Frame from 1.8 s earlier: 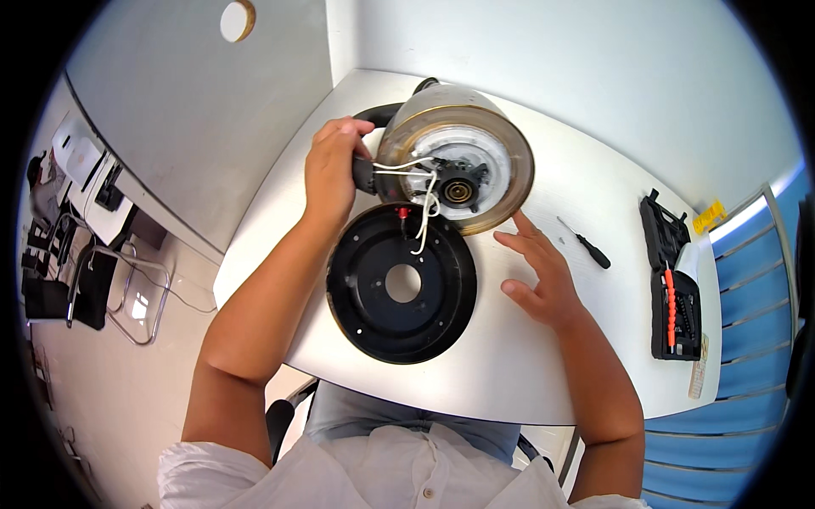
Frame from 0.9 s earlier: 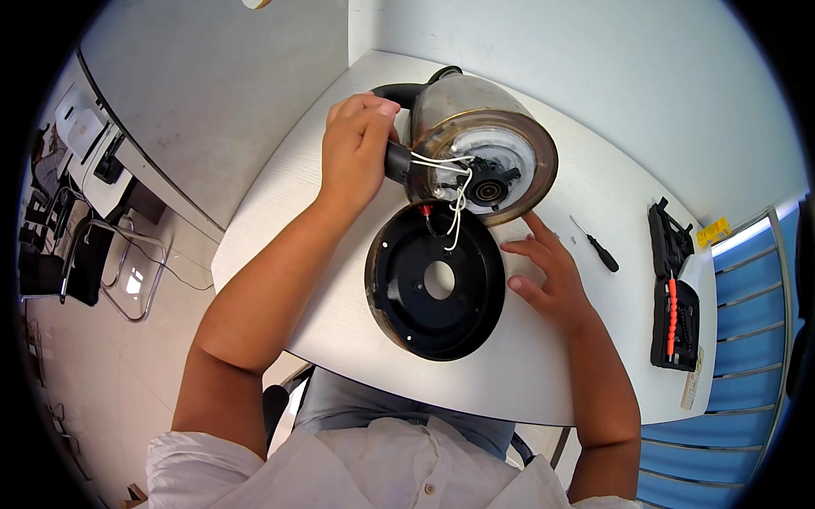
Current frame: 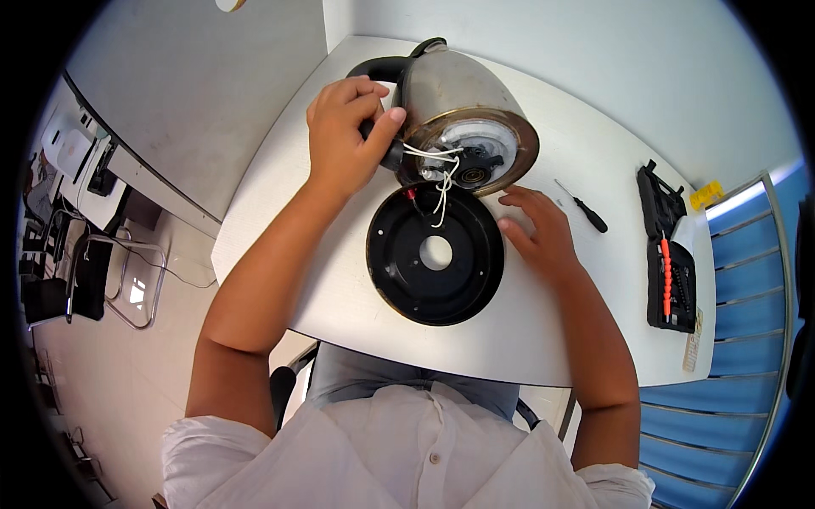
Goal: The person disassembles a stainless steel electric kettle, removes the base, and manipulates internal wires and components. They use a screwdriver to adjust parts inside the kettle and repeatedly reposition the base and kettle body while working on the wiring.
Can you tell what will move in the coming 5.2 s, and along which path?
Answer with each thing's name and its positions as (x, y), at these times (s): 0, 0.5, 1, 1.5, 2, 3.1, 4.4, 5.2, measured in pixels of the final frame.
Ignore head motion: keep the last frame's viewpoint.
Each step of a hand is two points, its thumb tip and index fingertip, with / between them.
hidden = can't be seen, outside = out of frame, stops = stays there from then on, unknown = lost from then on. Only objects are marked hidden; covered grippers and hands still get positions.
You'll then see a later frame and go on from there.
round black kettle base cover: (436, 253) (451, 256) (451, 255) (454, 256) (455, 253) (429, 252) (454, 254) (459, 256)
left hand: (400, 115)/(376, 128) (408, 125)/(385, 134) (405, 116)/(393, 119) (408, 123)/(396, 124) (391, 109)/(385, 115) (364, 93)/(369, 112) (412, 118)/(401, 120) (437, 133)/(406, 142)
right hand: (501, 222)/(504, 199) (461, 197)/(456, 158) (473, 184)/(453, 163) (478, 189)/(456, 162) (469, 192)/(462, 157) (491, 179)/(493, 143) (460, 202)/(450, 175) (467, 192)/(460, 176)

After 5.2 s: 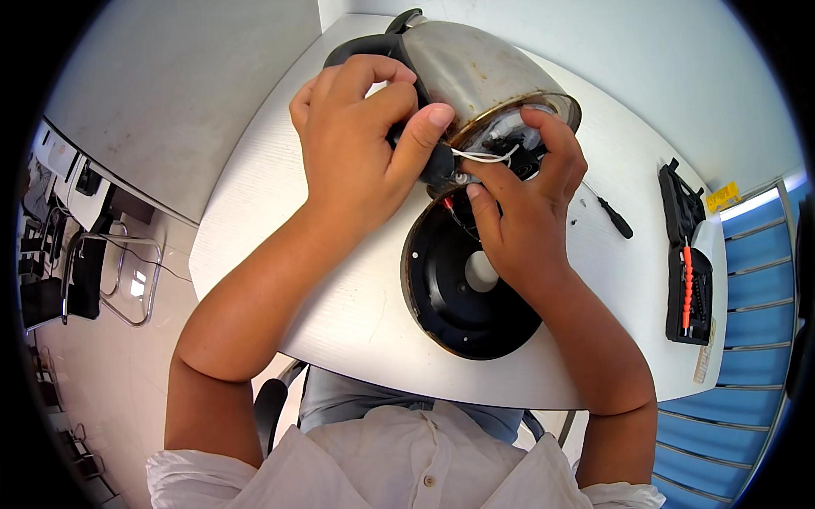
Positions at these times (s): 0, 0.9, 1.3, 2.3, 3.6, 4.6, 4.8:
stainless steel electric kettle: (484, 99) (455, 99) (455, 96) (447, 93) (446, 94) (452, 94) (457, 95)
round black kettle base cover: (474, 271) (411, 246) (414, 242) (402, 244) (412, 242) (414, 243) (419, 243)
left hand: (449, 114)/(407, 126) (336, 73)/(348, 99) (326, 66)/(349, 83) (313, 68)/(335, 97) (319, 67)/(340, 99) stops
right hand: (483, 188)/(474, 168) (524, 164)/(519, 142) (508, 169)/(496, 142) (488, 185)/(471, 148) unknown

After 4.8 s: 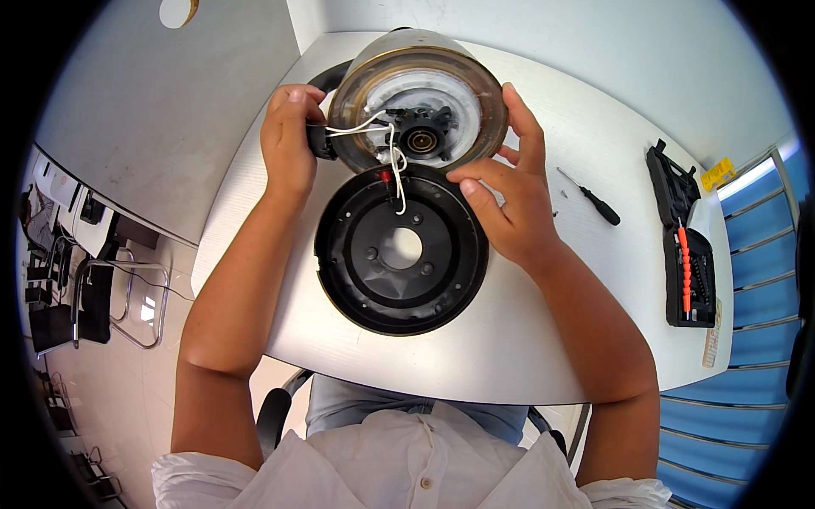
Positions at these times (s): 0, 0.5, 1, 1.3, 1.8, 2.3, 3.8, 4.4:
stainless steel electric kettle: (418, 103) (426, 106) (426, 107) (425, 105) (424, 105) (425, 105) (399, 104) (395, 104)
orange flexible screwdriver shaft: (686, 270) (686, 270) (686, 270) (686, 270) (686, 270) (686, 270) (681, 252) (705, 251)
left hand: (295, 92)/(318, 121) (308, 94)/(329, 108) (306, 93)/(328, 99) (304, 92)/(326, 97) (304, 93)/(327, 98) (303, 91)/(327, 98) (292, 100)/(311, 99) (283, 101)/(307, 101)
right hand: (467, 181)/(456, 180) (480, 167)/(479, 174) (480, 168)/(475, 171) (479, 171)/(467, 167) (475, 172)/(470, 167) (477, 172)/(467, 163) (680, 244)/(685, 242) (698, 251)/(709, 241)

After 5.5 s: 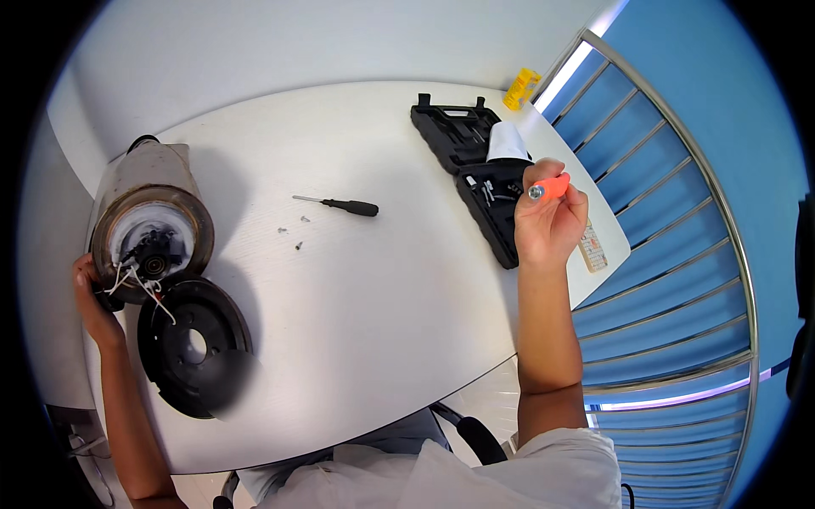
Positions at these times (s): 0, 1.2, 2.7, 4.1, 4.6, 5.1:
orange flexible screwdriver shaft: (550, 188) (403, 240) (395, 247) stops
right hand: (570, 190)/(563, 170) (401, 256)/(397, 257) (496, 199)/(491, 191) (529, 192)/(532, 182) (532, 198)/(537, 189) (541, 193)/(541, 194)

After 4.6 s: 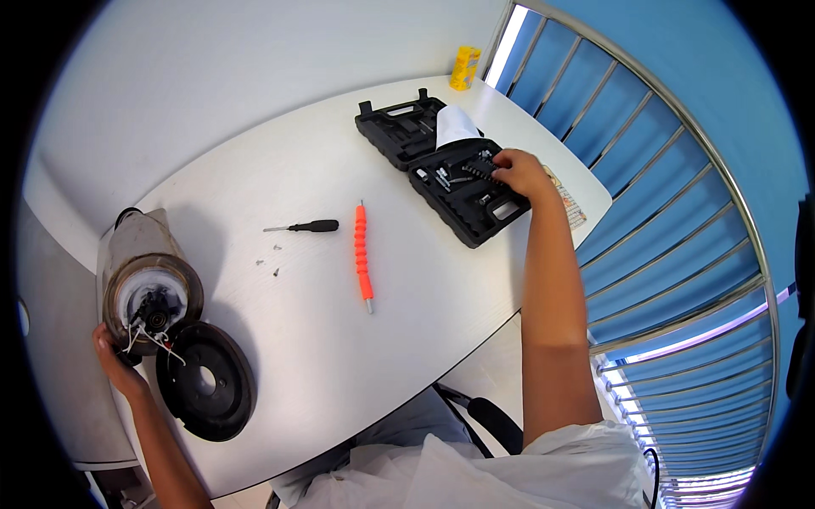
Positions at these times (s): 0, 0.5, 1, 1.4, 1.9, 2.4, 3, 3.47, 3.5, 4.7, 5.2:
small metal socket: hidden hidden hidden hidden hidden hidden hidden hidden hidden (439, 162) (426, 185)
black strip of screwdriver bits: (493, 167) (493, 167) (493, 167) (493, 167) (490, 168) (487, 169) (486, 144) (487, 172) stops
right hand: (489, 174)/(493, 163) (498, 166)/(500, 167) (485, 173)/(491, 175) (497, 153)/(494, 153) (483, 158)/(495, 151) (479, 158)/(486, 157) (489, 135)/(471, 137) (502, 149)/(491, 146) (499, 151)/(490, 149) (437, 162)/(419, 161) (424, 194)/(411, 180)

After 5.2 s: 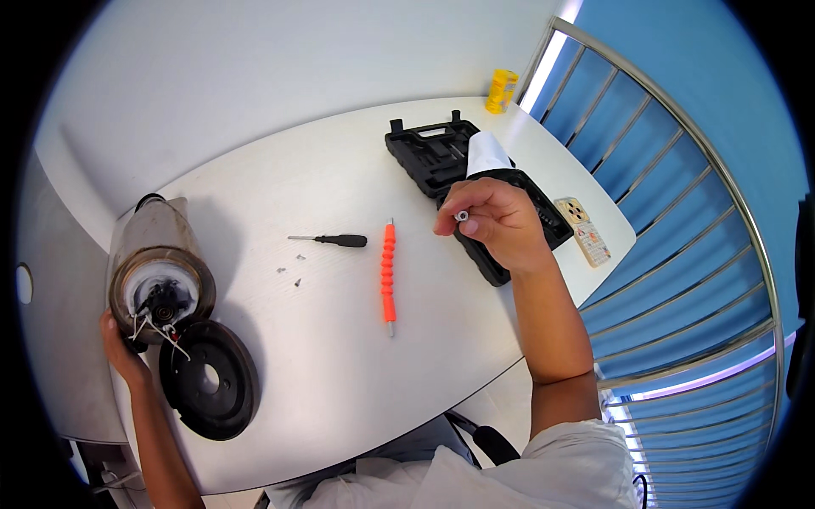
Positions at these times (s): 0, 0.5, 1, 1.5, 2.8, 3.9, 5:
round black kettle base cover: (210, 379) (210, 379) (208, 376) (208, 374) (214, 365) stops
small metal socket: (462, 216) (388, 224) (201, 270) (212, 264) (206, 258) (204, 257) (196, 254)
left hand: (109, 319)/(117, 303) (128, 316)/(136, 322) (134, 310)/(140, 315) stops
right hand: (459, 225)/(448, 209) (384, 235)/(380, 217) (210, 276)/(203, 267) (216, 269)/(212, 259) (211, 267)/(212, 257) (202, 264)/(218, 262) (202, 249)/(186, 246)

